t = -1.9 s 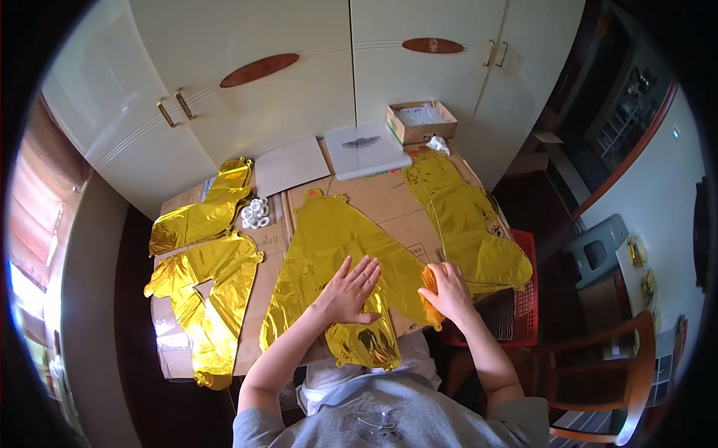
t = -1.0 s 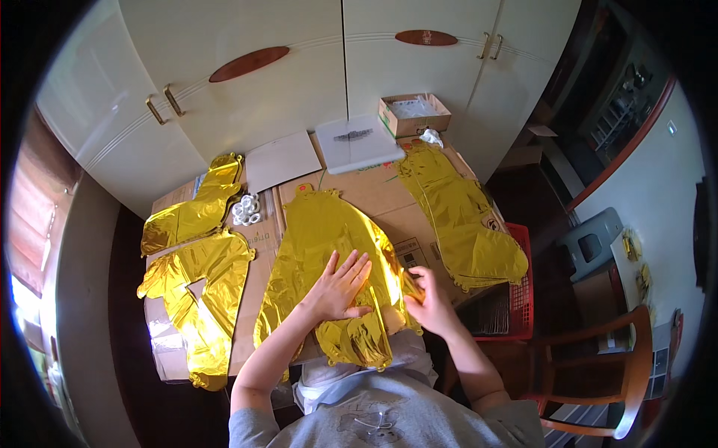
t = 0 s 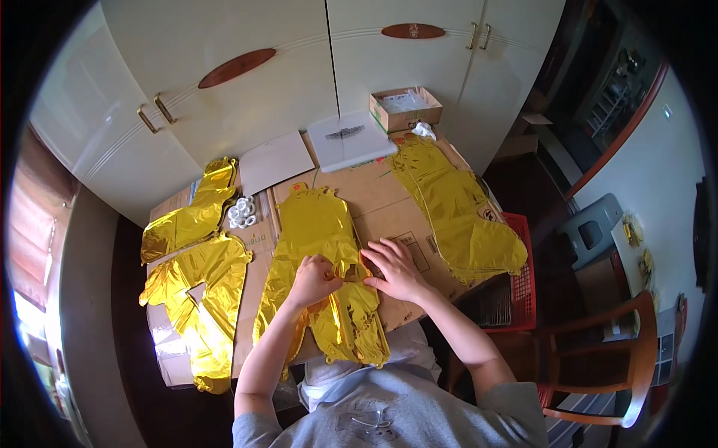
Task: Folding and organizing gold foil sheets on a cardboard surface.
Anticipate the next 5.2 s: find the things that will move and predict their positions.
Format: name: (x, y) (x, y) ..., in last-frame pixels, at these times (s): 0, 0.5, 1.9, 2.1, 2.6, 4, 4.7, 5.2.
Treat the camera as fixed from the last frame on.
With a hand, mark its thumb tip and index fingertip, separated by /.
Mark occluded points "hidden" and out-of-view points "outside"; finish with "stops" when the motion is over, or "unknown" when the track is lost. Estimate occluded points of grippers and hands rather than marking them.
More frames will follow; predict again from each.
left hand: (340, 281)/(330, 275) (338, 284)/(326, 279) (351, 223)/(340, 222) (346, 223)/(337, 223) (347, 227)/(339, 225) (348, 230)/(338, 215) (356, 255)/(352, 227) (355, 242)/(348, 206)
right hand: (365, 280)/(365, 249) (365, 274)/(361, 248) (369, 298)/(364, 271) (367, 300)/(363, 270) (371, 294)/(364, 271) (373, 304)/(368, 281) stops

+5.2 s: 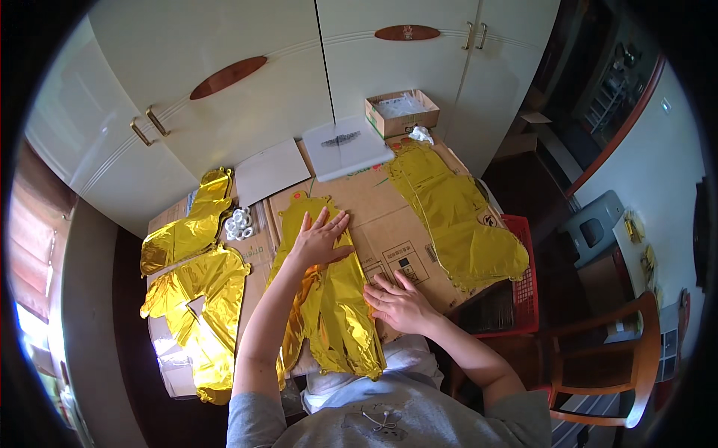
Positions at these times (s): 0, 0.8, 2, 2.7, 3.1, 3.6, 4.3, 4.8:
right hand: (373, 316)/(366, 295) (369, 258)/(360, 251) (391, 303)/(375, 303) (397, 313)/(379, 316) (398, 313)/(379, 316) (381, 296)/(370, 279) (351, 292)/(361, 249) (368, 276)/(373, 246)

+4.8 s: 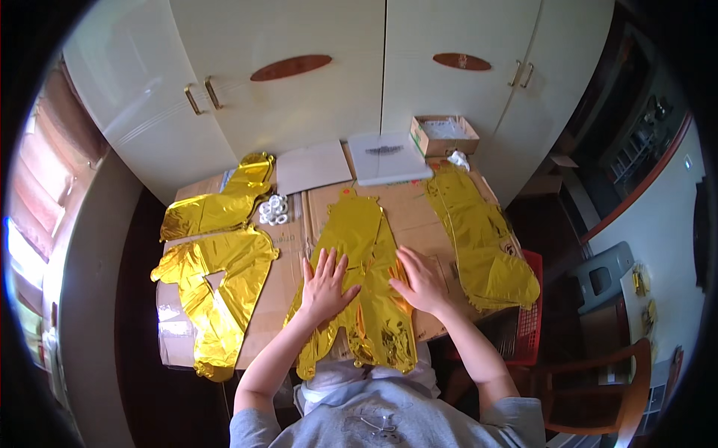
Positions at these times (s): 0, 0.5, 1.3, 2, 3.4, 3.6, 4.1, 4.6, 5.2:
left hand: (358, 287)/(342, 255) (357, 289)/(342, 256) (360, 293)/(350, 258) (360, 293)/(350, 257) (354, 336)/(344, 301) (345, 324)/(317, 293) (327, 313)/(322, 315) (391, 304)/(383, 305) (356, 303)/(341, 268)
right hand: (393, 281)/(402, 254) (414, 358)/(410, 362) (423, 351)/(427, 354) (379, 277)/(380, 246) (373, 292)/(372, 252) unknown

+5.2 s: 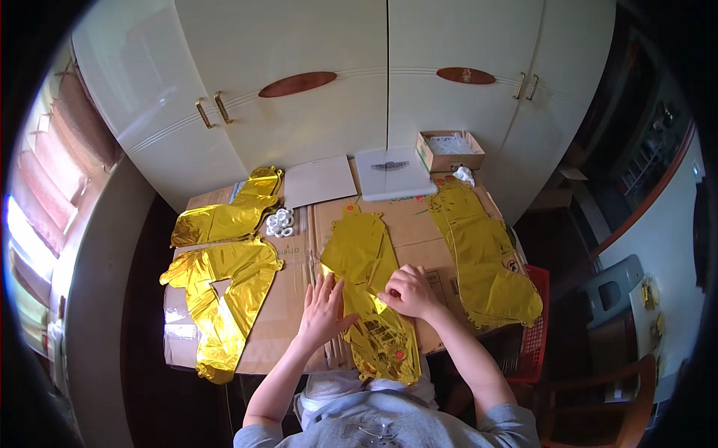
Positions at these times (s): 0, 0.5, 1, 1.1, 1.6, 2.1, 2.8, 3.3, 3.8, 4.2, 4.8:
left hand: (357, 315)/(343, 280) (353, 309)/(339, 273) (347, 288)/(339, 257) (347, 287)/(339, 255) (348, 284)/(341, 252) (349, 284)/(340, 249) (349, 297)/(341, 246) (348, 294)/(342, 245) (349, 298)/(340, 245) (349, 296)/(337, 244) (354, 322)/(348, 270)
right hand: (380, 297)/(392, 295) (386, 317)/(394, 318) (392, 316)/(400, 318) (392, 315)/(400, 318) (394, 316)/(401, 317) (395, 316)/(402, 317) (374, 320)/(365, 299) (358, 328)/(342, 310) (367, 349)/(348, 342) (377, 333)/(369, 309) (381, 330)/(372, 310)

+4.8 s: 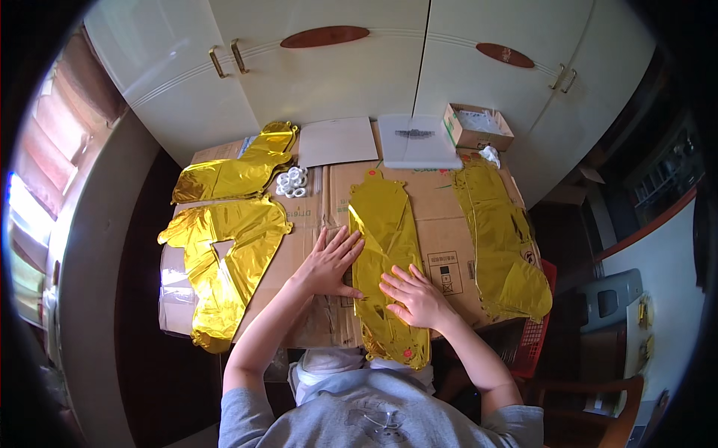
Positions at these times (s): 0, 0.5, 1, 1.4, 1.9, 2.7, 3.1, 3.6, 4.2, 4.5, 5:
left hand: (362, 296)/(360, 239) (360, 301)/(361, 241) (359, 311)/(363, 249) (362, 279)/(353, 222) (361, 264)/(348, 209) (364, 243)/(346, 201) (353, 206)/(340, 183) (371, 217)/(366, 193) (380, 285)/(384, 250) (381, 288)/(387, 254) (383, 295)/(390, 259)
right hand: (389, 307)/(382, 285) (393, 304)/(385, 286) (394, 304)/(385, 286) (394, 304)/(385, 288) (387, 304)/(380, 287) (367, 326)/(349, 317) (366, 325)/(349, 317) (367, 322)/(349, 309) (424, 353)/(418, 354) (419, 351)/(415, 356) (422, 350)/(422, 358)

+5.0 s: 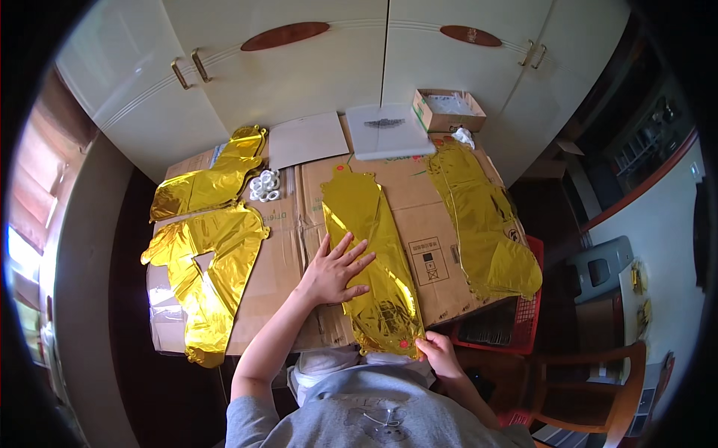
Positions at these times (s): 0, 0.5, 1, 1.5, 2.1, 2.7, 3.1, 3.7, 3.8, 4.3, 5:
white backing card with hang hole: (307, 139) (307, 139) (307, 139) (306, 137) (351, 161) (367, 234) stops
right hand: (416, 339)/(416, 348) (416, 339)/(414, 347) (443, 328)/(432, 330) (438, 333)/(433, 334) (479, 299)/(471, 290) (402, 230)/(399, 215) (402, 231)/(407, 209) (387, 252)/(401, 220) (386, 256)/(400, 220) stops

